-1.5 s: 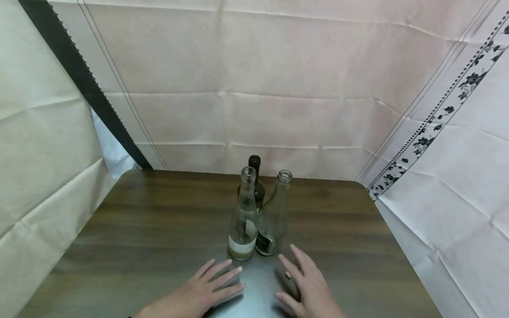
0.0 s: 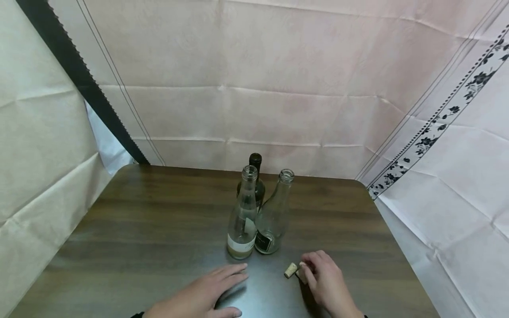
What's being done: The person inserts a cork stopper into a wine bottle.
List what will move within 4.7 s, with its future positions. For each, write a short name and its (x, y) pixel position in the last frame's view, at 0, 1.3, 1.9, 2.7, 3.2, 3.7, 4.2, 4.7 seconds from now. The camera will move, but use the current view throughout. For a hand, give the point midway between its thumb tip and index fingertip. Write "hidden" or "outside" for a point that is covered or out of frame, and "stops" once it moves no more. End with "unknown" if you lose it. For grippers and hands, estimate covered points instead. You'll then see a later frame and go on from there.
tan cork stopper: (303, 265) (268, 278) (273, 273) (273, 276) stops
left hand: (244, 291) (265, 277) (264, 273) (266, 280) (263, 278) (236, 208) (247, 189) (247, 191)
right hand: (298, 265) (263, 277) (282, 262) (276, 272) (278, 275) (275, 279) stops

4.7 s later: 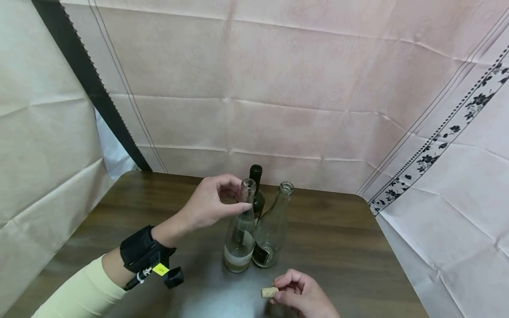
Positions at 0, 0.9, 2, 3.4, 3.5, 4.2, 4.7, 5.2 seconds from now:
clear glass bottle with white label: (241, 232) (233, 259) (234, 261) (231, 260) stops
tan cork stopper: (270, 292) (270, 294) (260, 229) (240, 210) stops
left hand: (246, 201) (240, 226) (241, 229) (238, 230) stops
right hand: (274, 293) (274, 294) (263, 228) (240, 209) (239, 210) (238, 212) (236, 208) (236, 206)

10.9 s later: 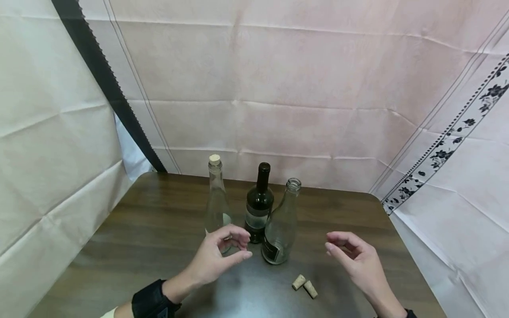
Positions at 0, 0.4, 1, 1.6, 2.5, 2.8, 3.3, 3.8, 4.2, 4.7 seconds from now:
tan cork stopper: (310, 289) (310, 289) (310, 289) (310, 289) (309, 285) (308, 280) (304, 257) (305, 254) (304, 255) (300, 256)
left hand: (247, 245) (250, 260) (253, 266) (251, 267) (251, 267) (252, 268) (275, 269) (300, 260) (301, 258) (295, 259)
right hand: (326, 240) (320, 256) (316, 272) (315, 273) (306, 284) (305, 278) (303, 258) (305, 249) (305, 251) (301, 254)

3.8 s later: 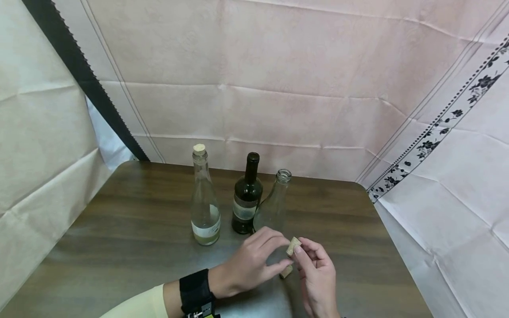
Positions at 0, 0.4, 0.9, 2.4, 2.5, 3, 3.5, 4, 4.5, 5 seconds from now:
clear glass bottle with black label: (270, 216) (270, 216) (270, 216) (270, 216) (270, 216) (270, 216) (270, 216) (269, 220) (269, 219) (267, 227)
tan cork stopper: (293, 246) (293, 247) (289, 248) (283, 270) (283, 269) (284, 270) (284, 275) stops
left hand: (289, 254) (290, 251) (284, 253) (276, 274) (276, 273) (273, 247) (270, 192) (280, 185) (280, 185) (277, 193)
right hand: (294, 242) (294, 244) (290, 247) (286, 267) (286, 267) (289, 268) (289, 274) (292, 274) stops

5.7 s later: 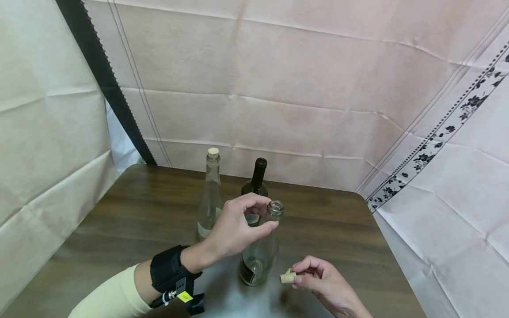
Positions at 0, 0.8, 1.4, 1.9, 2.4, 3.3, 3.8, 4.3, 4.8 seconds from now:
tan cork stopper: (288, 278) (285, 262) (286, 256) (289, 245) (292, 229) (285, 205) (273, 205) stops
right hand: (293, 277) (290, 261) (288, 254) (291, 242) (292, 228) (285, 201) (277, 200) (271, 206) (269, 210)

